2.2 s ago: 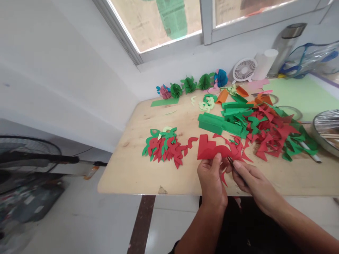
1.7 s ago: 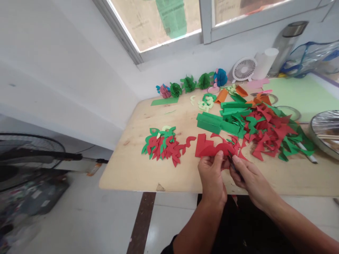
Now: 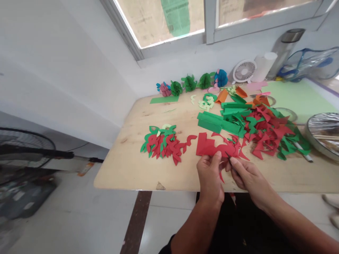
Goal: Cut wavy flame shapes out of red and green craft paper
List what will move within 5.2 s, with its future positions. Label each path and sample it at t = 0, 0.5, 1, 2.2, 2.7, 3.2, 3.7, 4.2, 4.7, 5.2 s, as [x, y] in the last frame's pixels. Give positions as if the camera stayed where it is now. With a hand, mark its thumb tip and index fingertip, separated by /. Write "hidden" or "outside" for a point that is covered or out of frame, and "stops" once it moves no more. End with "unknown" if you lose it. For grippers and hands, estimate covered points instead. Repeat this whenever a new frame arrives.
small dark scissors: [232, 164] [230, 165] [243, 163] [232, 142] [231, 158] [247, 156] [244, 155] [229, 157] [233, 156] [247, 158]
wavy red paper piece: [219, 150] [217, 152] [230, 152] [213, 153] [222, 147] [242, 144] [240, 144] [223, 145] [227, 146] [243, 150]
left hand: [221, 151]/[222, 155] [220, 152]/[221, 157] [230, 151]/[227, 151] [214, 155]/[211, 158] [222, 149]/[218, 152] [241, 146]/[239, 150] [240, 147]/[237, 151] [222, 148]/[220, 152] [228, 150]/[225, 155] [241, 148]/[236, 154]
right hand: [230, 157]/[228, 172] [228, 158]/[227, 173] [243, 157]/[243, 174] [218, 148]/[220, 150] [233, 156]/[228, 169] [246, 151]/[242, 166] [243, 152]/[239, 168] [228, 152]/[230, 169] [232, 153]/[236, 170] [246, 155]/[254, 172]

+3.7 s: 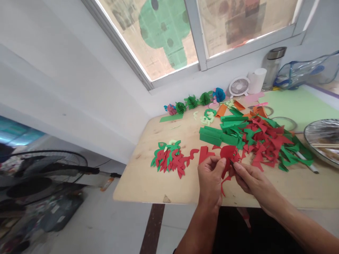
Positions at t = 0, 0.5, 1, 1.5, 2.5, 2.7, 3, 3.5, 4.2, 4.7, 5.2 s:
small dark scissors: [235, 167] [220, 169] [223, 168] [236, 169] [223, 169] [223, 169] [240, 163] [246, 162] [228, 168] [231, 161] [242, 169]
wavy red paper piece: [227, 156] [212, 158] [215, 159] [229, 162] [216, 164] [215, 164] [221, 168] [232, 170] [212, 169] [218, 161] [228, 157]
left hand: [227, 159]/[226, 163] [211, 161]/[211, 164] [216, 162]/[215, 167] [226, 160]/[224, 166] [212, 164]/[212, 169] [211, 164]/[210, 168] [216, 166]/[215, 170] [227, 162]/[226, 167] [207, 158]/[206, 161] [219, 170]/[217, 172] [228, 164]/[224, 165]
right hand: [232, 163]/[232, 179] [218, 164]/[223, 181] [220, 165]/[228, 181] [233, 167]/[244, 183] [220, 167]/[233, 183] [220, 169]/[232, 184] [233, 167]/[235, 175] [234, 168]/[241, 173] [217, 171]/[220, 177] [220, 164]/[223, 169] [240, 167]/[247, 180]

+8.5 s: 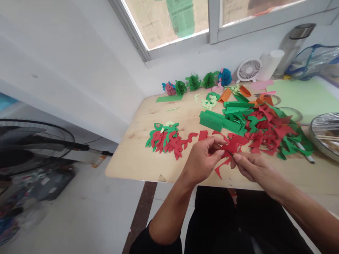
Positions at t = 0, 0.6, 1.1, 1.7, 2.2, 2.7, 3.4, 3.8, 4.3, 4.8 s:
wavy red paper piece: [233, 144] [233, 143] [227, 138] [229, 138] [229, 138] [229, 137] [229, 138] [229, 138] [227, 137] [219, 137]
left hand: [225, 153]/[228, 146] [226, 152]/[223, 154] [227, 145]/[223, 148] [230, 146]/[227, 149] [231, 145]/[228, 149] [230, 146]/[228, 149] [231, 147]/[228, 150] [231, 148]/[228, 151] [229, 146]/[226, 149] [222, 147]/[219, 148]
right hand: [233, 154]/[234, 171] [233, 152]/[239, 169] [237, 153]/[244, 173] [236, 151]/[242, 171] [236, 150]/[240, 169] [236, 150]/[239, 168] [235, 150]/[238, 167] [235, 151]/[235, 166] stops

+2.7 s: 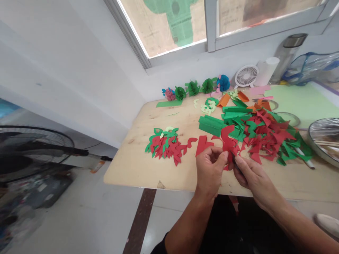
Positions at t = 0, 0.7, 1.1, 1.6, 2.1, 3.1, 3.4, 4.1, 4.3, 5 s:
small dark scissors: [236, 163] [235, 162] [235, 162] [234, 162] [235, 162] [258, 155] [255, 155] [240, 155] [244, 152] [235, 169]
wavy red paper piece: [228, 143] [228, 144] [228, 143] [226, 143] [218, 143] [198, 144] [189, 149] stops
folded red paper strip: [210, 145] [210, 145] [210, 145] [210, 145] [210, 145] [210, 145] [210, 145] [219, 152] [232, 156] [209, 149]
left hand: [229, 152]/[227, 156] [230, 153]/[226, 157] [229, 155]/[226, 157] [228, 153]/[224, 155] [221, 153]/[218, 154] [199, 151]/[198, 154] [194, 154]/[194, 152] [218, 157]/[212, 160] [231, 158]/[224, 163] [214, 151]/[213, 149]
right hand: [234, 156]/[238, 175] [233, 157]/[237, 173] [233, 157]/[234, 173] [232, 158]/[234, 174] [234, 158]/[233, 172] [248, 154]/[246, 157] [245, 153]/[243, 149] [230, 157]/[228, 153] [233, 155]/[233, 159] [234, 164]/[236, 181]

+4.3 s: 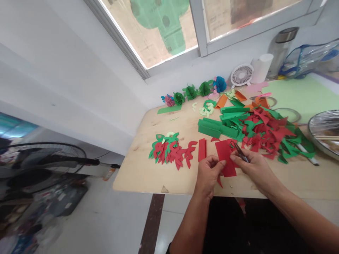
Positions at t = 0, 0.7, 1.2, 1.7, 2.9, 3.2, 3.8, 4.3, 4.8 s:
small dark scissors: [240, 152] [231, 171] [215, 177] [241, 172] [223, 168] [221, 166] [248, 166] [232, 168] [216, 169]
folded red paper strip: [226, 158] [193, 157] [171, 164] [215, 159] [177, 163] [173, 165] [234, 164] [189, 172] [158, 173]
left hand: [227, 159]/[222, 164] [208, 154]/[209, 152] [198, 157]/[201, 155] [230, 156]/[225, 152] [211, 157]/[209, 152] [210, 158]/[208, 154] [239, 157]/[236, 156] [220, 160]/[221, 161] [202, 162]/[205, 164]
right hand: [230, 156]/[231, 160] [230, 165]/[234, 182] [213, 166]/[216, 187] [239, 159]/[242, 180] [221, 160]/[226, 182] [220, 161]/[225, 182] [248, 162]/[247, 178] [230, 165]/[232, 181] [214, 165]/[215, 179]

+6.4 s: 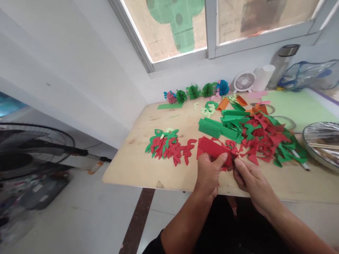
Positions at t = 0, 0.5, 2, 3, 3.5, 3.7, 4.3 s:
small dark scissors: [235, 163] [228, 163] [228, 164] [242, 163] [248, 165] [241, 165] [223, 166]
folded red paper strip: [215, 150] [209, 150] [213, 151] [234, 150] [242, 151] [235, 152] [214, 155]
left hand: [230, 153]/[231, 156] [222, 153]/[223, 158] [223, 157]/[223, 159] [241, 158]/[242, 159] [249, 160]/[247, 160] [238, 158]/[235, 160] [215, 159]/[212, 160]
right hand: [234, 159]/[240, 178] [227, 158]/[233, 177] [227, 161]/[227, 178] [242, 162]/[239, 177] [250, 163]/[244, 178] [242, 163]/[238, 178] [221, 164]/[222, 179]

